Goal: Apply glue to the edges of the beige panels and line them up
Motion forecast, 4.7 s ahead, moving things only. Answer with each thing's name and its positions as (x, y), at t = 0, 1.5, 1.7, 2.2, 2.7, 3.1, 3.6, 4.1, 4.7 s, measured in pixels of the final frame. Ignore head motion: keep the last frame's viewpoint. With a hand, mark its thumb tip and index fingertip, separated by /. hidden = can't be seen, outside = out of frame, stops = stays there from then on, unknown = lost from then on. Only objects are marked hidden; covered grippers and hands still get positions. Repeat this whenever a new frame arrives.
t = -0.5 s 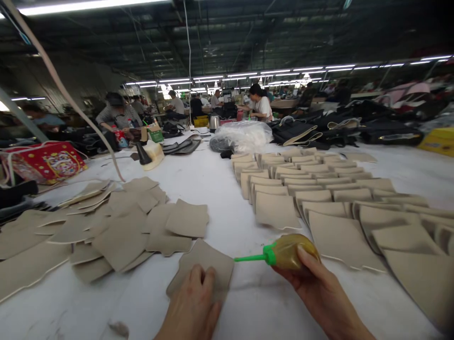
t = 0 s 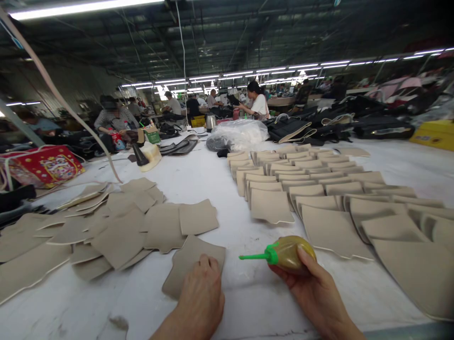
glue squeeze bottle with green nozzle: (289, 254) (254, 256) (256, 253) (260, 260) (259, 258) (262, 259) (257, 284) (258, 298) (260, 291)
left hand: (212, 293)/(215, 275) (209, 272)/(220, 253) (209, 272)/(219, 252) (209, 275)/(218, 260) (209, 275)/(217, 259) (206, 280)/(216, 259) stops
right hand: (296, 245)/(288, 241) (246, 259)/(252, 235) (250, 258)/(256, 234) (252, 262)/(257, 238) (255, 262)/(261, 240) (258, 265)/(262, 242) (254, 287)/(257, 259) (255, 307)/(257, 269) (256, 297)/(261, 267)

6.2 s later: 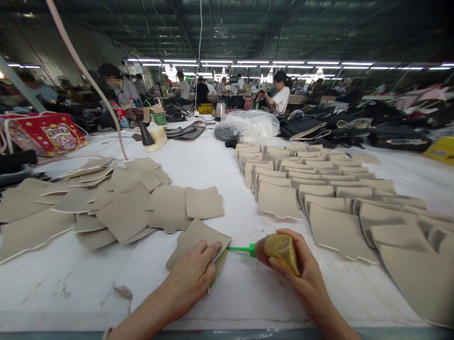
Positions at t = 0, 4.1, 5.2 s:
glue squeeze bottle with green nozzle: (276, 252) (324, 263) (261, 256)
beige panel: (198, 249) (286, 220) (286, 220)
beige panel: (204, 202) (199, 262) (185, 250)
left hand: (211, 259)/(223, 246) (189, 262)/(200, 258) (200, 259)/(216, 246)
right hand: (272, 253)/(279, 233) (341, 261)/(332, 252) (250, 262)/(260, 233)

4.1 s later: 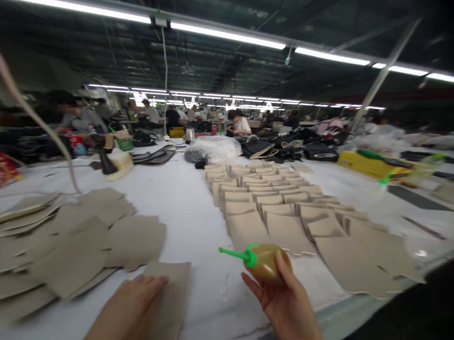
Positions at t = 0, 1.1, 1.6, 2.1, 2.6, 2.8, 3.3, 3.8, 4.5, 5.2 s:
glue squeeze bottle with green nozzle: (265, 262) (217, 270) (216, 267) (217, 272) (221, 265) (221, 269) (220, 278) (213, 303) (213, 303) (217, 302)
beige panel: (165, 297) (147, 287) (146, 289) (147, 289) (147, 289) stops
left hand: (152, 300)/(166, 292) (164, 292)/(182, 274) (167, 290)/(182, 274) (169, 292)/(182, 273) (170, 289)/(184, 270) (167, 292)/(183, 270) (166, 293)/(181, 269) (170, 296)/(179, 271) stops
right hand: (273, 256)/(271, 252) (208, 278)/(217, 247) (209, 276)/(215, 247) (208, 277)/(215, 250) (215, 269)/(223, 247) (215, 273)/(222, 249) (216, 286)/(221, 260) (210, 305)/(215, 272) (210, 309)/(215, 277) (213, 310)/(218, 273)

